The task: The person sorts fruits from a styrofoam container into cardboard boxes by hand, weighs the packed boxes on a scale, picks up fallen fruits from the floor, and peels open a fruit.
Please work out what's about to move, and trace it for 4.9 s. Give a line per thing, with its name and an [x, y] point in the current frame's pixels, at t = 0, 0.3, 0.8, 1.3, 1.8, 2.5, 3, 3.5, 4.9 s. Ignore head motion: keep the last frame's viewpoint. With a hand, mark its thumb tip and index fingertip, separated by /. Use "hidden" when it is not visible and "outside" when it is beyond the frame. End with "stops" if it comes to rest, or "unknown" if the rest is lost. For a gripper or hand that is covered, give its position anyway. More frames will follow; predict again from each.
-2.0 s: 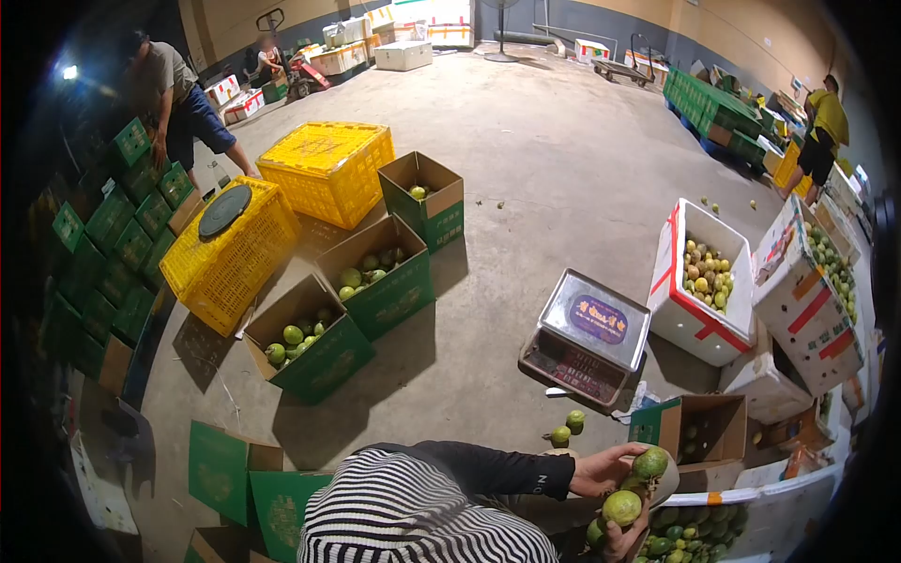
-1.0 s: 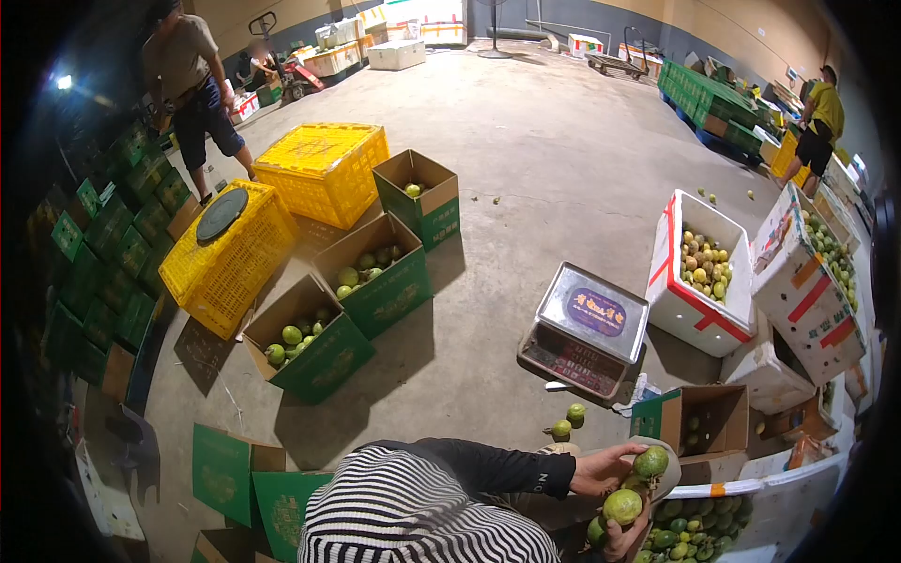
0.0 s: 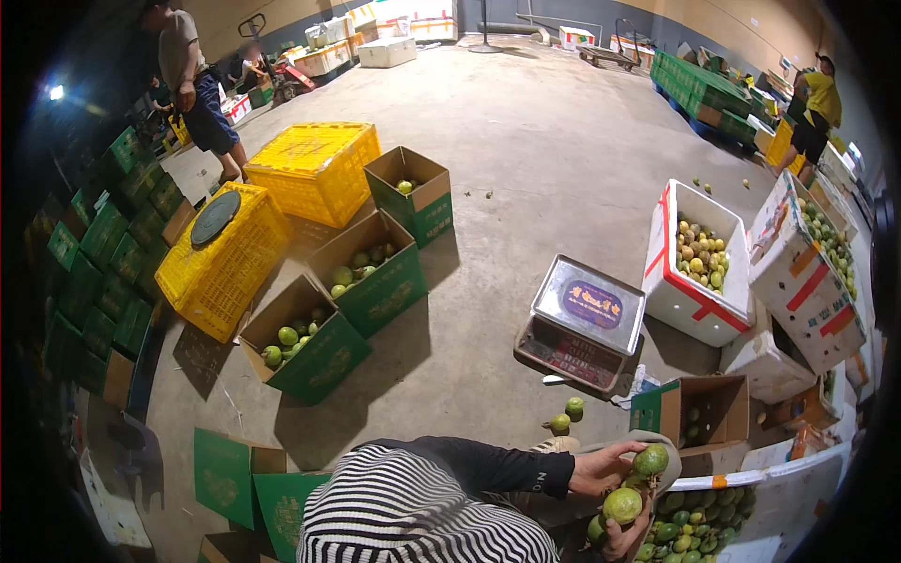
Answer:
green passion fruit: [650, 459] [655, 461] [691, 183] [695, 407] [638, 405] [636, 371] hidden hidden hidden
handful of green and yellow passion fruits: [619, 508] [623, 514] [622, 515] [616, 520] [604, 518] [607, 518] [627, 521] [631, 519] hidden
left hand: [643, 444]/[658, 474] [645, 444]/[663, 469] [659, 165]/[704, 186] [705, 394]/[711, 400] [646, 396]/[653, 394] [651, 402]/[632, 334] [708, 399]/[719, 372] [653, 477]/[662, 470] [648, 392]/[641, 392]
right hand: [607, 519]/[642, 486] [618, 528]/[647, 494] [611, 529]/[650, 491] [599, 547]/[627, 510] [569, 541]/[591, 498] [597, 534]/[625, 499] [621, 538]/[640, 504] [622, 536]/[638, 503] [714, 335]/[701, 358]

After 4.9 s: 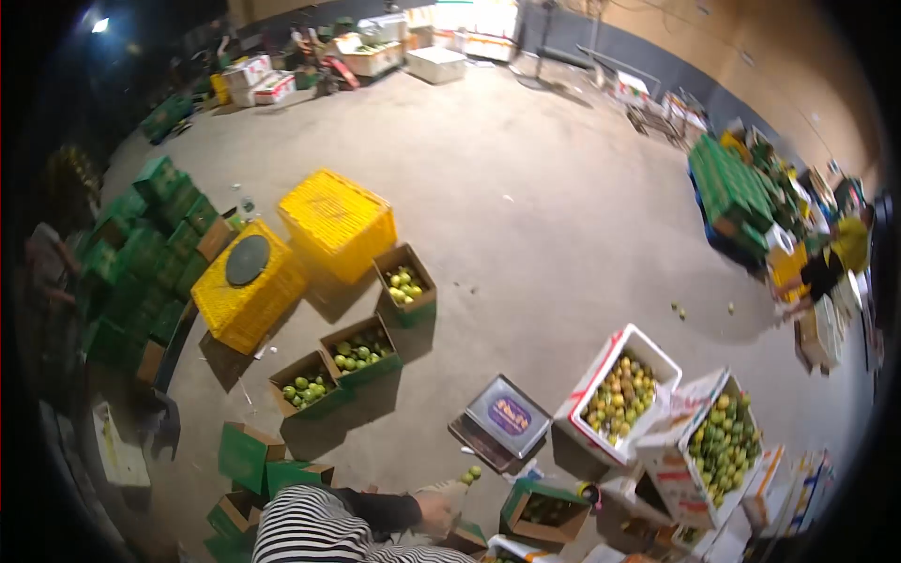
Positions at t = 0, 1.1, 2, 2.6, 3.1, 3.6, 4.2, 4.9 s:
left hand: [444, 517]/[448, 513] [409, 297]/[409, 301] [594, 120]/[592, 122] [617, 187]/[615, 191] [706, 170]/[704, 171] [678, 214]/[676, 218] [729, 260]/[723, 264] [763, 294]/[759, 300]
right hand: [512, 504]/[507, 506] [573, 343]/[572, 348] [602, 280]/[600, 288] [701, 247]/[698, 245] [728, 216]/[724, 218] [731, 209]/[728, 212] [737, 237]/[733, 239] [762, 251]/[759, 253]

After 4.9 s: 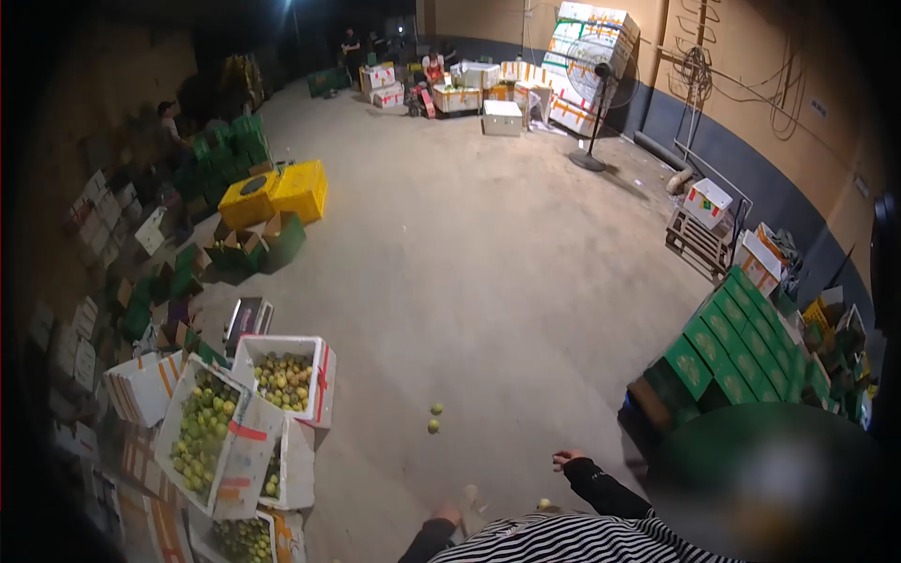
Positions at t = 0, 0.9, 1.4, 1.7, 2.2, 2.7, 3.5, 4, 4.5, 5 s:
yellow passion fruit: [543, 504] [543, 504] [483, 528] [348, 550] hidden hidden hidden hidden hidden hidden
left hand: [465, 509]/[456, 509] outside outside outside outside outside [221, 523]/[217, 516] [241, 470]/[243, 470] [226, 410]/[230, 406] [222, 385]/[230, 377]
right hand: [552, 459]/[552, 459] [560, 509]/[564, 503] [491, 522]/[491, 524] [352, 545]/[349, 543] outside/[314, 554] outside/[340, 560] [274, 520]/[274, 510] [411, 501]/[424, 490] [374, 442]/[385, 432] [410, 440]/[406, 432]

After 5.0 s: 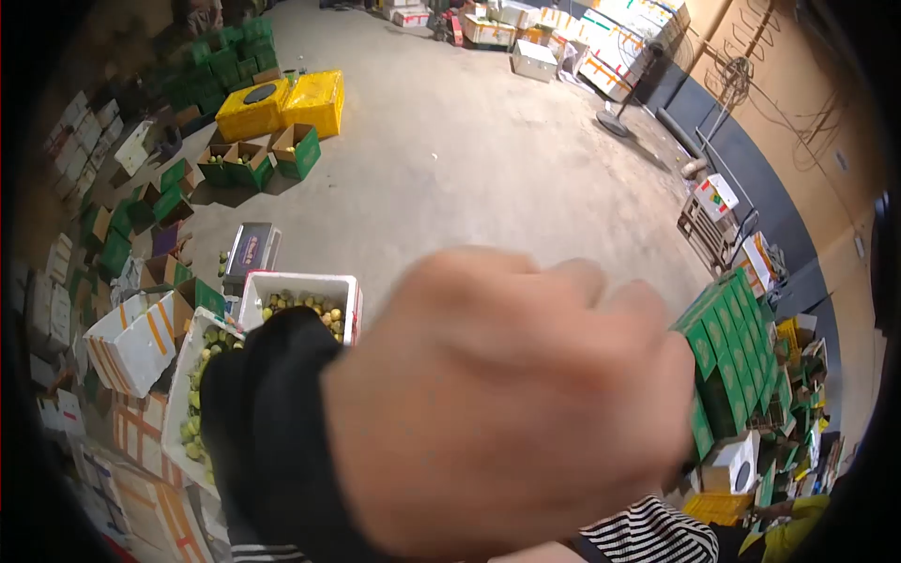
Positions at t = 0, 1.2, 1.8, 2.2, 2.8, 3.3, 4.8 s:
green passion fruit with stem: [472, 358] [472, 358] [472, 358] [472, 358] [472, 358] [472, 358] [414, 302]
pale yellow-green passion fruit: [469, 376] [469, 376] [469, 376] [469, 376] [469, 376] [469, 376] [432, 394]
left hand: [457, 459]/[455, 439] [373, 438]/[371, 436] [382, 407]/[384, 408] [391, 417]/[390, 420] [401, 412]/[402, 417] [439, 450]/[437, 449] [375, 324]/[384, 322]
right hand: [517, 415]/[514, 407] [553, 425]/[553, 426] [542, 391]/[541, 392] [545, 394]/[544, 395] [520, 403]/[521, 402] [485, 389]/[490, 387] [417, 294]/[398, 285]

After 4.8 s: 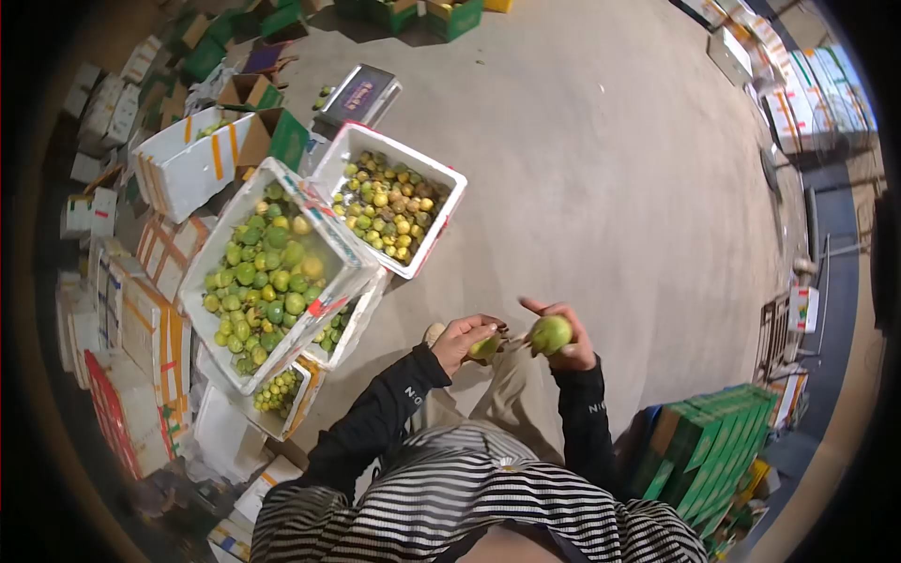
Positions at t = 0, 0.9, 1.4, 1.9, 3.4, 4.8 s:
pale yellow-green passion fruit: [484, 345] [409, 209] [443, 65] [463, 35] outside outside
left hand: [490, 325]/[500, 322] [435, 127]/[439, 126] outside outside outside outside
right hand: [566, 347]/[546, 310] [543, 46]/[533, 40] outside outside outside outside

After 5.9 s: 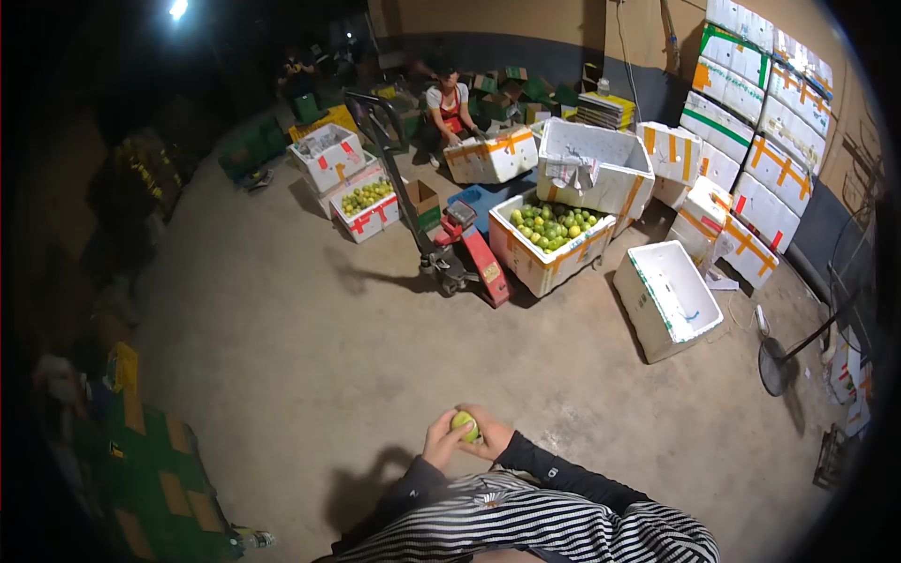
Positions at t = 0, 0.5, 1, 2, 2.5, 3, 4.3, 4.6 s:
pale yellow-green passion fruit: [465, 426] [507, 320] [470, 218] [456, 200] [458, 198] [458, 202] [467, 200] [465, 198]
left hand: [466, 426]/[466, 414] [509, 317]/[514, 316] [473, 221]/[481, 217] [455, 200]/[462, 203] [459, 198]/[467, 203] [458, 203]/[466, 206] [462, 199]/[474, 203] [459, 197]/[472, 198]
right hand: [457, 446]/[461, 410] [493, 326]/[510, 301] [457, 221]/[476, 205] [445, 204]/[461, 194] [446, 199]/[462, 188] [446, 207]/[462, 196] [460, 205]/[474, 189] [457, 203]/[473, 187]

